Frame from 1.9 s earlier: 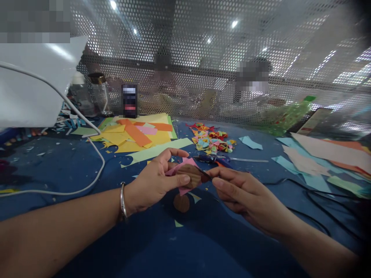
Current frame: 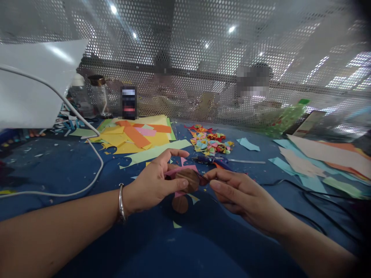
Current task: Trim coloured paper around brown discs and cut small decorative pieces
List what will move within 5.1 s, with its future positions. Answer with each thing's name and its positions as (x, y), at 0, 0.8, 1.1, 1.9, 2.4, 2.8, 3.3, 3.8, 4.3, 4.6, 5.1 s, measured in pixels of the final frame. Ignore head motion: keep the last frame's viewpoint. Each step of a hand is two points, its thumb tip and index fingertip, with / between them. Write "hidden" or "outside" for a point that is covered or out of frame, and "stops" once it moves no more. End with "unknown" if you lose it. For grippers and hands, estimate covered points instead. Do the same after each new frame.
brown wood-grain disc: (188, 180) (189, 180) (190, 180) (190, 181) (190, 182) (189, 184) (187, 185) (187, 190) (191, 183) (181, 173) (182, 172)
pink paper piece: (185, 169) (185, 170) (185, 170) (185, 172) (185, 173) (184, 176) (182, 177) (182, 180) (190, 172) (183, 164) (183, 162)
left hand: (192, 183)/(187, 159) (192, 183)/(189, 158) (192, 184)/(189, 158) (195, 185)/(192, 160) (193, 187)/(194, 161) (192, 190)/(194, 161) (191, 191)/(192, 161) (195, 203)/(192, 158) (202, 189)/(201, 183) (190, 174)/(191, 170) (192, 174)/(192, 170)
right hand: (209, 180)/(203, 185) (210, 181)/(203, 186) (211, 182)/(204, 187) (211, 182)/(206, 189) (211, 184)/(206, 191) (210, 187)/(207, 196) (209, 187)/(204, 193) (195, 196)/(198, 191) (202, 184)/(204, 188) (207, 180)/(206, 191) (208, 178)/(205, 196)

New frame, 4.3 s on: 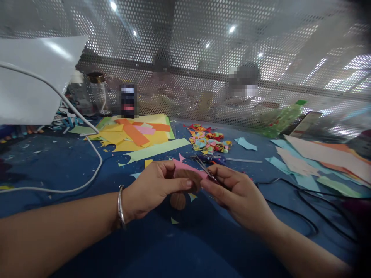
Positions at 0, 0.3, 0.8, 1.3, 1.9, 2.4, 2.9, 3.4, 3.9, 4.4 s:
small thread snips: (209, 173) (205, 175) stops
brown wood-grain disc: (188, 180) (179, 170) (180, 169) (186, 179) stops
pink paper piece: (188, 169) (181, 162) (181, 159) (185, 166) (186, 166) (186, 165) (187, 163) (188, 164) (190, 166) (187, 167)
left hand: (200, 185)/(199, 180) (188, 171)/(189, 168) (190, 171)/(190, 167) (198, 185)/(197, 184) (196, 186)/(192, 186) (197, 184)/(188, 180) (196, 183)/(193, 178) (198, 184)/(195, 184) (202, 185)/(199, 190) (201, 185)/(197, 188)
right hand: (199, 180)/(201, 185) (205, 177)/(204, 187) (206, 175)/(202, 193) (205, 178)/(206, 198) (205, 180)/(208, 199) (205, 179)/(209, 198) (206, 177)/(210, 198) (206, 177)/(210, 198) (206, 177)/(211, 198) (207, 179)/(213, 198)

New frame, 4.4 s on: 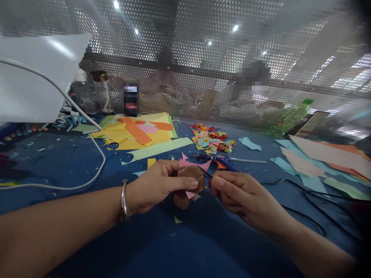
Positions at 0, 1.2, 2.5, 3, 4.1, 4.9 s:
small thread snips: (209, 175) (207, 177) (214, 172) (217, 168) (208, 173) (209, 172)
brown wood-grain disc: (192, 179) (188, 180) (192, 187) (190, 174) (189, 171) (194, 175)
pink paper piece: (192, 165) (187, 165) (195, 173) (192, 163) (191, 158) (196, 162)
left hand: (207, 184)/(202, 187) (200, 188)/(200, 185) (206, 194)/(193, 177) (199, 173)/(197, 173) (196, 170)/(199, 169) (202, 178)/(203, 175)
right hand: (213, 178)/(218, 197) (210, 180)/(217, 198) (202, 183)/(207, 180) (203, 173)/(206, 174) (211, 172)/(210, 192) (213, 172)/(215, 197)

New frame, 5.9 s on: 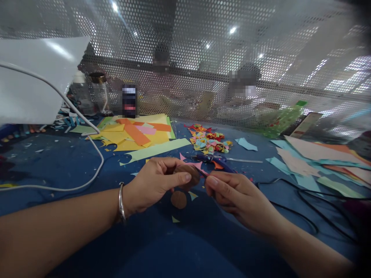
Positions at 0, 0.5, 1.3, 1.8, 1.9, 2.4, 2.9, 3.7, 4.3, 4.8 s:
small thread snips: (205, 175) (205, 175) (204, 176) (203, 177) (203, 177) (203, 177) (204, 178) (203, 180) (203, 183) (202, 184)
brown wood-grain disc: (187, 176) (187, 177) (185, 178) (184, 178) (184, 179) (184, 179) (185, 179) (185, 182) (185, 186) (184, 187)
pink paper piece: (195, 166) (194, 167) (188, 167) (186, 167) (186, 168) (186, 168) (186, 169) (186, 171) hidden hidden
left hand: (196, 178)/(200, 177) (195, 178)/(196, 177) (196, 181)/(194, 182) (196, 186)/(193, 186) (196, 185)/(193, 186) (195, 186)/(195, 186) (194, 187)/(195, 186) (190, 192)/(193, 193) (187, 196)/(190, 199) (186, 201)/(188, 203)
right hand: (207, 176)/(211, 197) (207, 178)/(212, 198) (207, 179)/(213, 198) (205, 181)/(212, 201) (204, 181)/(212, 201) (204, 183)/(212, 202) (205, 182)/(214, 203) (204, 186)/(217, 205) (203, 188)/(219, 207) (201, 189)/(218, 208)

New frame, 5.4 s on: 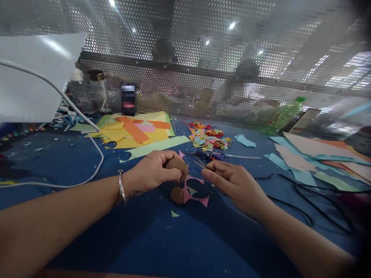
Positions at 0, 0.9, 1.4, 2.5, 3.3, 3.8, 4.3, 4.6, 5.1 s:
small thread snips: (203, 165) (210, 163) (217, 158) (197, 183) (192, 178) (204, 164) (202, 166) stops
brown wood-grain disc: (176, 169) (167, 177) (162, 181) (162, 181) (162, 181) (162, 181) hidden hidden hidden
brown wood-grain disc: (178, 195) (178, 195) (178, 195) (178, 195) (178, 185) (189, 170) (186, 172) (186, 173) (185, 176)
pink paper offcut: (196, 197) (200, 181) (186, 163) (182, 151) stops
light blue scalloped paper strip: (137, 171) (137, 171) (137, 171) (173, 139) (158, 153) (171, 170) (184, 178) (183, 179) (182, 183)
left hand: (183, 178)/(184, 172) (193, 195)/(190, 197) (178, 154)/(178, 156) (170, 143)/(170, 137) (163, 145)/(161, 145) (178, 162)/(176, 161) (184, 167)/(188, 176) (187, 176)/(190, 181) (186, 176)/(191, 182)
right hand: (199, 170)/(212, 183) (205, 169)/(212, 178) (213, 163)/(216, 172) (189, 193)/(197, 193) (188, 185)/(191, 189) (200, 168)/(200, 176) (195, 170)/(196, 178) (194, 172)/(199, 181) (192, 173)/(193, 177)

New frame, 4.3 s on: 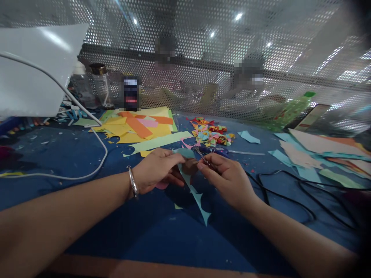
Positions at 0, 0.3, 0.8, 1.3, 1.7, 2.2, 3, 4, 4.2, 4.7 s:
small thread snips: (205, 161) (204, 163) (204, 162) (207, 163) (207, 161) (202, 163) (204, 163) (203, 167) (203, 168) (203, 171)
brown wood-grain disc: (190, 166) (190, 167) (188, 169) (191, 167) (189, 163) (187, 159) (190, 162) (185, 165) (184, 165) (184, 169)
light blue scalloped paper strip: (188, 171) (187, 172) (186, 176) (189, 171) (187, 164) (185, 157) (189, 156) (193, 154) (193, 155) (195, 160)
left hand: (187, 162)/(191, 170) (191, 170)/(194, 174) (189, 170)/(194, 176) (197, 168)/(197, 167) (195, 162)/(195, 164) (191, 158)/(192, 159) (196, 163)/(196, 163) (189, 169)/(183, 169) (188, 171)/(182, 170) (188, 175)/(184, 175)
right hand: (198, 165)/(199, 172) (198, 166)/(202, 175) (195, 167)/(196, 171) (197, 166)/(200, 173) (197, 165)/(200, 171) (202, 165)/(205, 179) (206, 165)/(211, 185) (204, 169)/(214, 188) (204, 172)/(215, 189) (203, 174)/(212, 190)

